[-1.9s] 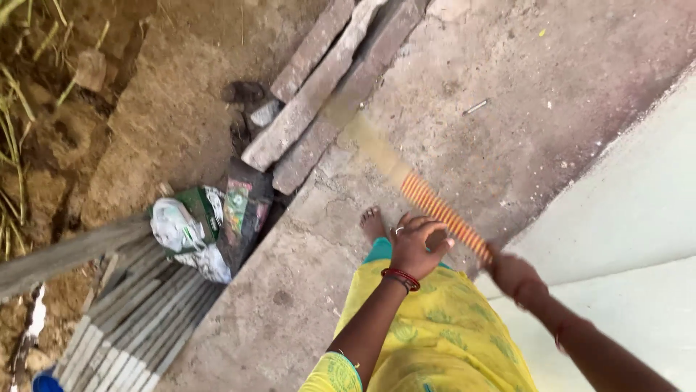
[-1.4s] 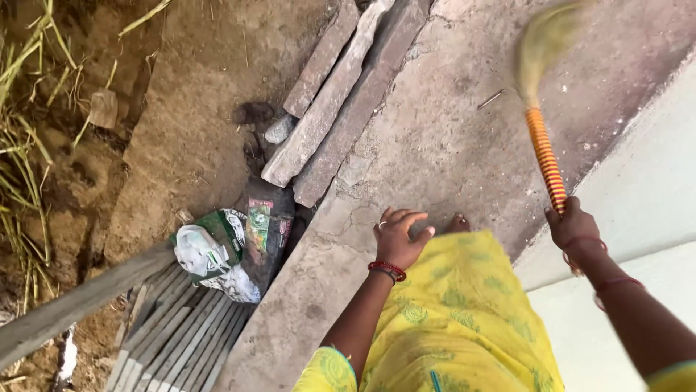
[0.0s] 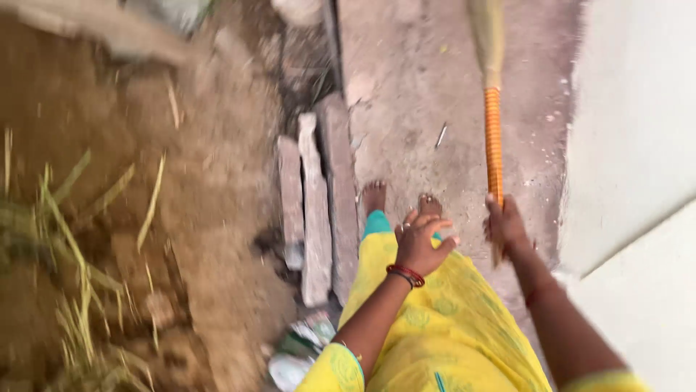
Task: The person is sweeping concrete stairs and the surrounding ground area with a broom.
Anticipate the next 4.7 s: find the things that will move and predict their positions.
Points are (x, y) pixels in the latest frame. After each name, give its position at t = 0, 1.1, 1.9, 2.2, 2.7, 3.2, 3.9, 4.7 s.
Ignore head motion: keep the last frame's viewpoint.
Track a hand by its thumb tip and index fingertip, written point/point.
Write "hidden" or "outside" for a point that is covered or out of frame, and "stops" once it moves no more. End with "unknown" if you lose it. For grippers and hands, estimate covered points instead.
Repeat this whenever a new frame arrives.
grass broom with orange striped handle: (493, 114) (485, 258) (501, 174) (508, 15) outside outside outside outside
left hand: (457, 243)/(449, 227) (435, 215)/(435, 200) (460, 158)/(458, 142) (500, 95)/(497, 80) outside outside outside outside
right hand: (489, 201)/(491, 211) (429, 272)/(431, 273) (456, 202)/(452, 197) (480, 118)/(484, 124) (513, 36)/(515, 42) outside outside outside

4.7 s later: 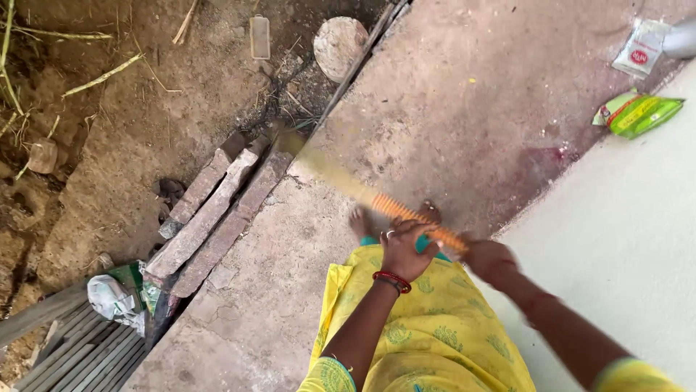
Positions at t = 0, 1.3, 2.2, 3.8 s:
grass broom with orange striped handle: (378, 203) (386, 83) (386, 195) (430, 71)
left hand: (439, 248)/(433, 231) (388, 130)/(389, 116) (353, 115)/(359, 105) (398, 13)/(407, 4)
right hand: (461, 254)/(467, 247) (430, 168)/(445, 164) (343, 183)/(342, 187) (377, 128)/(386, 125)

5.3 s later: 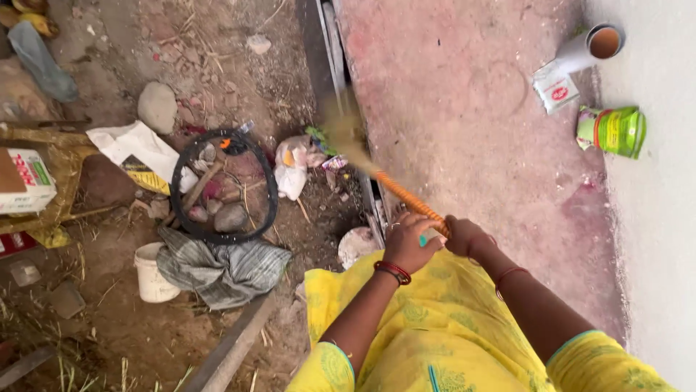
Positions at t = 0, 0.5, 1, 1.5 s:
grass broom with orange striped handle: (383, 179) (484, 127) (506, 79) (380, 76)
left hand: (440, 242)/(437, 226) (419, 194)/(412, 182) (449, 121)/(443, 109) (461, 69)/(455, 59)
right hand: (445, 247)/(453, 229) (485, 198)/(491, 200) (515, 181)/(522, 168) (468, 136)/(465, 125)

